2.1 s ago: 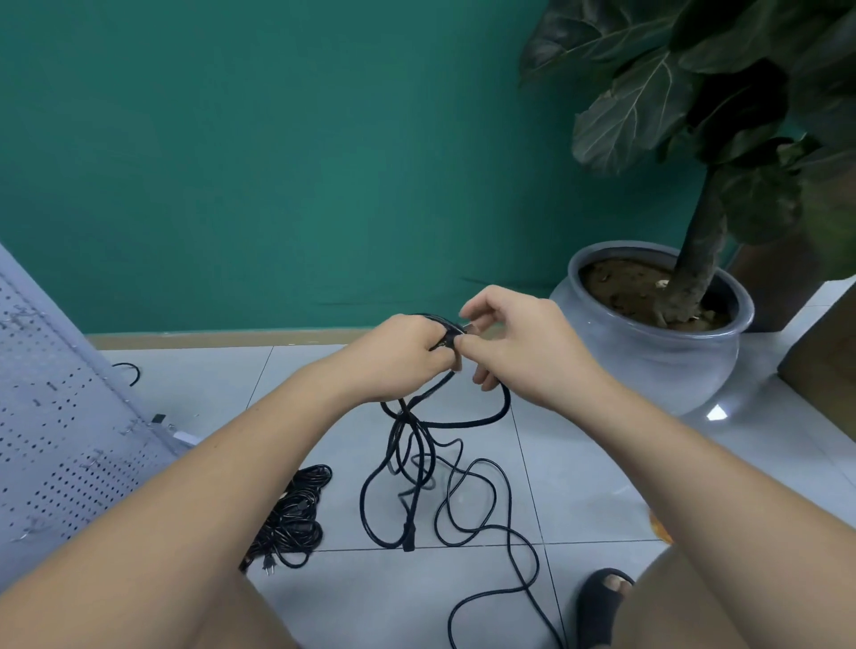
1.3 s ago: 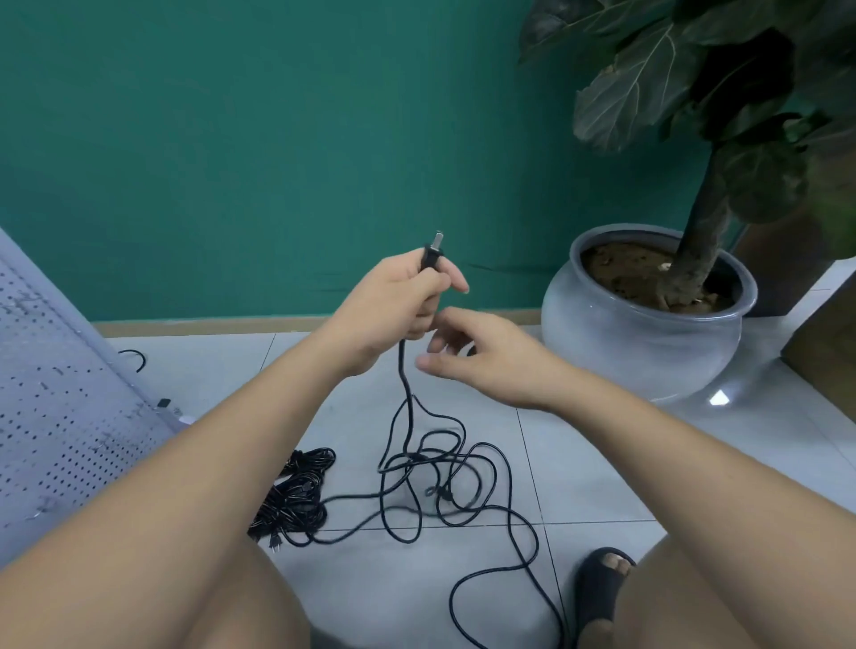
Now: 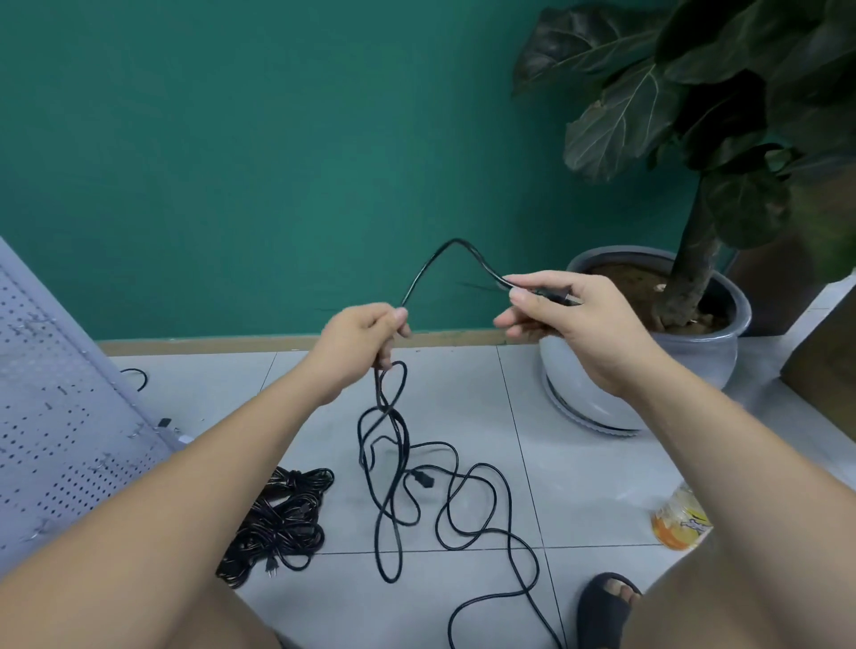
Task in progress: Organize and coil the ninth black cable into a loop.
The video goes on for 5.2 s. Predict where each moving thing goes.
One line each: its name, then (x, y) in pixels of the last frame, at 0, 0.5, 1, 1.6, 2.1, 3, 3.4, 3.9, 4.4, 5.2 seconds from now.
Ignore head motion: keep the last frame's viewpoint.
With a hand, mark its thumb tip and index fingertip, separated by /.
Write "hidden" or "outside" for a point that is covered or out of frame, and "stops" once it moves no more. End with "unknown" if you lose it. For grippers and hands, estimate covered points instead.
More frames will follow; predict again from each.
black power cable: (403, 448) (411, 435) (440, 430) (476, 375) (505, 380) (460, 367) (448, 373) (428, 372) (417, 364) (548, 253)
left hand: (399, 312)/(404, 340) (420, 297)/(432, 319) (458, 314)/(461, 317) (478, 402)/(483, 424) (480, 403)/(458, 423) (420, 314)/(408, 262) (416, 323)/(394, 334) (438, 279)/(385, 290) (434, 243)/(396, 269) (495, 427)/(502, 456)
right hand: (518, 294)/(507, 288) (488, 348)/(476, 351) (424, 338)/(415, 367) (487, 249)/(499, 296) (543, 229)/(546, 280) (425, 322)/(413, 401) (421, 414)/(437, 448) (380, 396)/(390, 404) (381, 370)/(410, 410) (509, 236)/(542, 289)

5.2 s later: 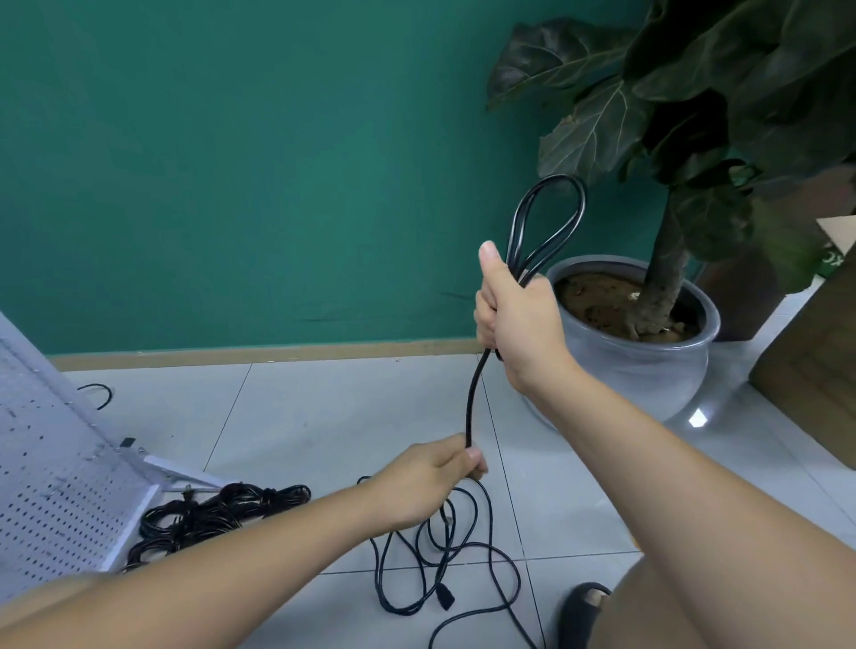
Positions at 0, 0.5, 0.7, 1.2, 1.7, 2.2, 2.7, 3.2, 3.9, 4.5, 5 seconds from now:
black power cable: (522, 268) (510, 284) (455, 329) (412, 390) (397, 396) (407, 373) (463, 324) (491, 302) (485, 308) (481, 306) (431, 355)
left hand: (472, 444)/(479, 474) (424, 388)/(418, 418) (403, 349)/(400, 365) (385, 310)/(345, 321) (403, 300)/(367, 287) (409, 267)/(400, 266) (416, 469)/(421, 456) (391, 451)/(390, 433) (398, 466)/(367, 466) (419, 423)/(421, 446) (388, 305)/(402, 303)
right hand: (482, 251)/(515, 305) (484, 278)/(515, 324) (421, 319)/(455, 370) (417, 320)/(380, 417) (349, 418)/(365, 406) (371, 371)/(399, 413) (428, 325)/(446, 373) (456, 300)/(470, 349) (451, 302)/(465, 347) (440, 295)/(452, 349) (389, 363)/(412, 391)

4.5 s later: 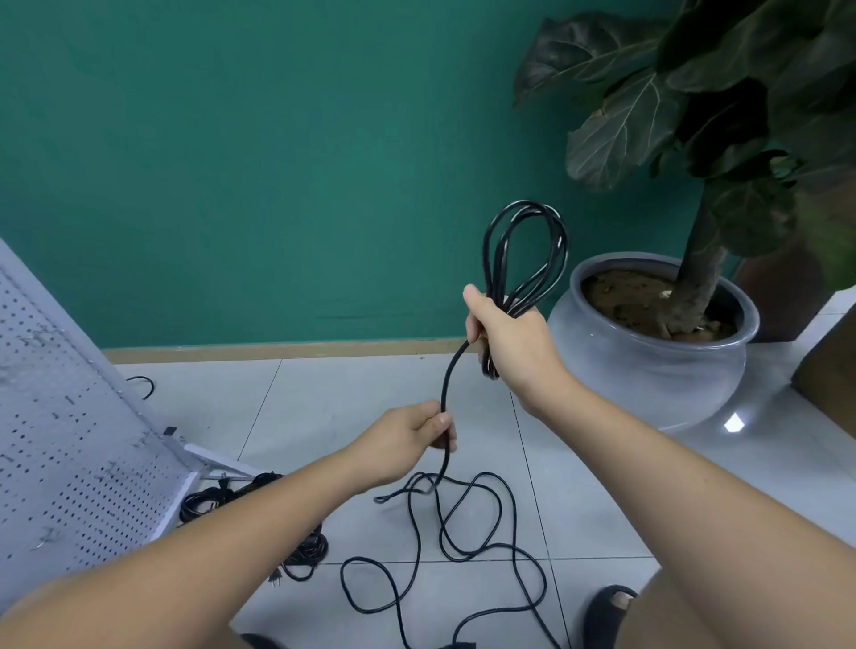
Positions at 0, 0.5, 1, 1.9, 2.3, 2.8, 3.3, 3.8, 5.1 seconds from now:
black power cable: (508, 301) (459, 348) (422, 387) (399, 377) (491, 294) (522, 282) (425, 376) (418, 380) (481, 296)
left hand: (446, 416)/(447, 439) (418, 299)/(431, 298) (424, 276)/(365, 319) (351, 223)/(350, 296) (456, 384)/(479, 406) (497, 437)/(456, 452) (408, 301)/(377, 303) (420, 298)/(367, 299) (463, 397)/(482, 398)
right hand: (468, 290)/(479, 343) (418, 356)/(440, 383) (386, 419)/(399, 416) (363, 382)/(406, 399) (449, 287)/(480, 330) (495, 273)/(527, 307) (413, 324)/(419, 403) (364, 386)/(396, 417) (442, 316)/(474, 341)

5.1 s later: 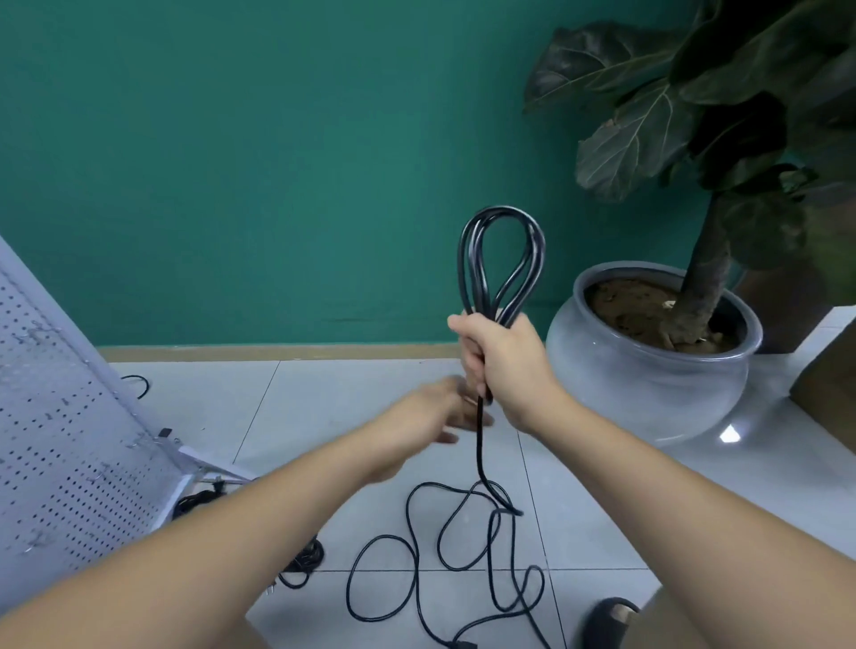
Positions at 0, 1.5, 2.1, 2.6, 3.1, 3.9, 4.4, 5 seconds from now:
black power cable: (495, 308) (433, 397) (431, 398) (425, 398) (465, 340) (529, 309) (434, 380) (439, 393)
left hand: (472, 408)/(491, 410) (436, 325)/(396, 313) (438, 294)/(422, 279) (454, 289)/(439, 281) (433, 298)/(465, 328) (501, 396)/(460, 411) (413, 296)/(396, 312) (408, 278)/(385, 288)
right hand: (454, 326)/(487, 354) (395, 419)/(423, 442) (387, 436)/(375, 414) (378, 432)/(412, 444) (424, 360)/(434, 379) (486, 302)/(525, 344) (389, 377)/(441, 420) (416, 368)/(397, 381)

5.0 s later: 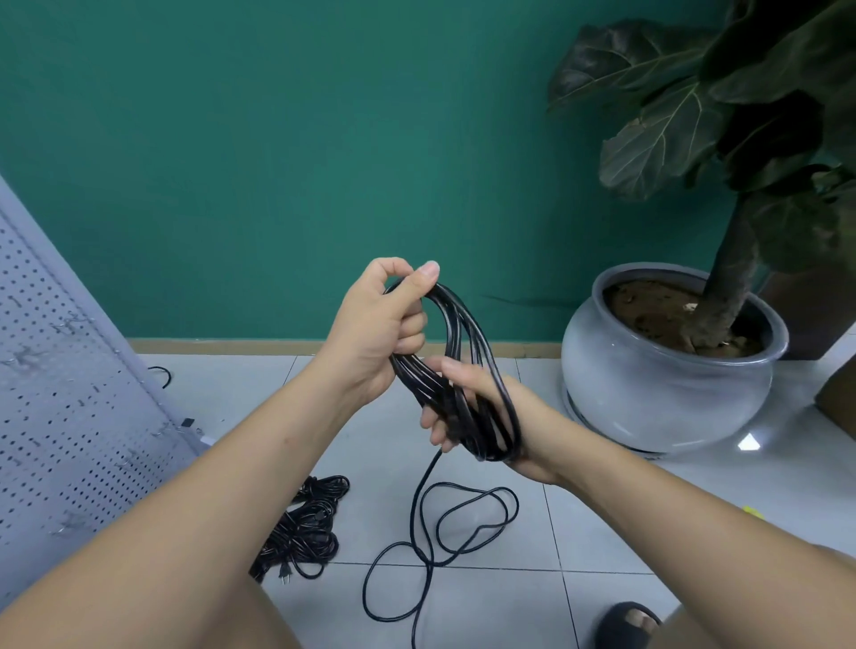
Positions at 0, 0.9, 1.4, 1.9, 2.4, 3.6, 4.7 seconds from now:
black power cable: (461, 388) (452, 379) (538, 302) (543, 306) (448, 386) (443, 387) (528, 315)
left hand: (433, 274)/(410, 284) (469, 280)/(446, 282) (511, 437)/(522, 436) (523, 408)/(514, 422) (431, 282)/(413, 296) (458, 293)/(425, 263) (511, 436)/(516, 447)
right hand: (440, 363)/(418, 376) (421, 408)/(436, 431) (494, 313)/(521, 343) (508, 304)/(538, 343) (436, 343)/(439, 415) (416, 424)/(436, 430) (499, 320)/(533, 349)

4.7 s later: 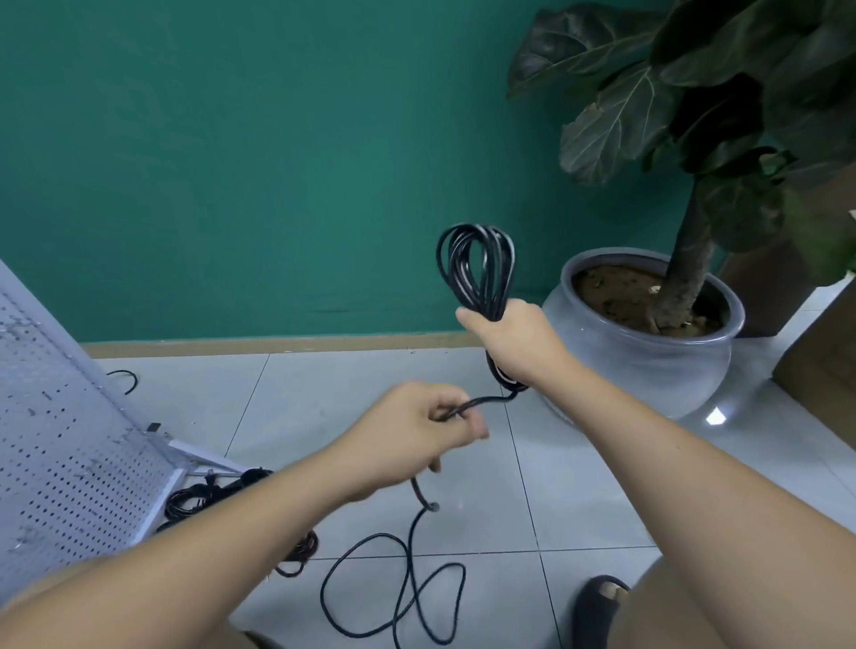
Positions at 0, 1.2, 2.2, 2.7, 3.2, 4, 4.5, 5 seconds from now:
black power cable: (488, 301) (413, 377) (444, 321) (533, 266) (455, 332) (408, 375) (401, 374) (444, 320)
left hand: (474, 422)/(478, 432) (413, 287)/(397, 284) (398, 280)/(452, 308) (485, 439)/(482, 448) (435, 337)/(406, 336) (423, 298)/(384, 268) (419, 281)/(407, 273) (406, 310)/(444, 350)
right hand: (462, 308)/(496, 335) (382, 416)/(400, 398) (414, 355)/(418, 357) (486, 267)/(521, 308) (424, 322)/(453, 371) (350, 417)/(365, 372) (358, 415)/(375, 421) (407, 339)/(425, 372)

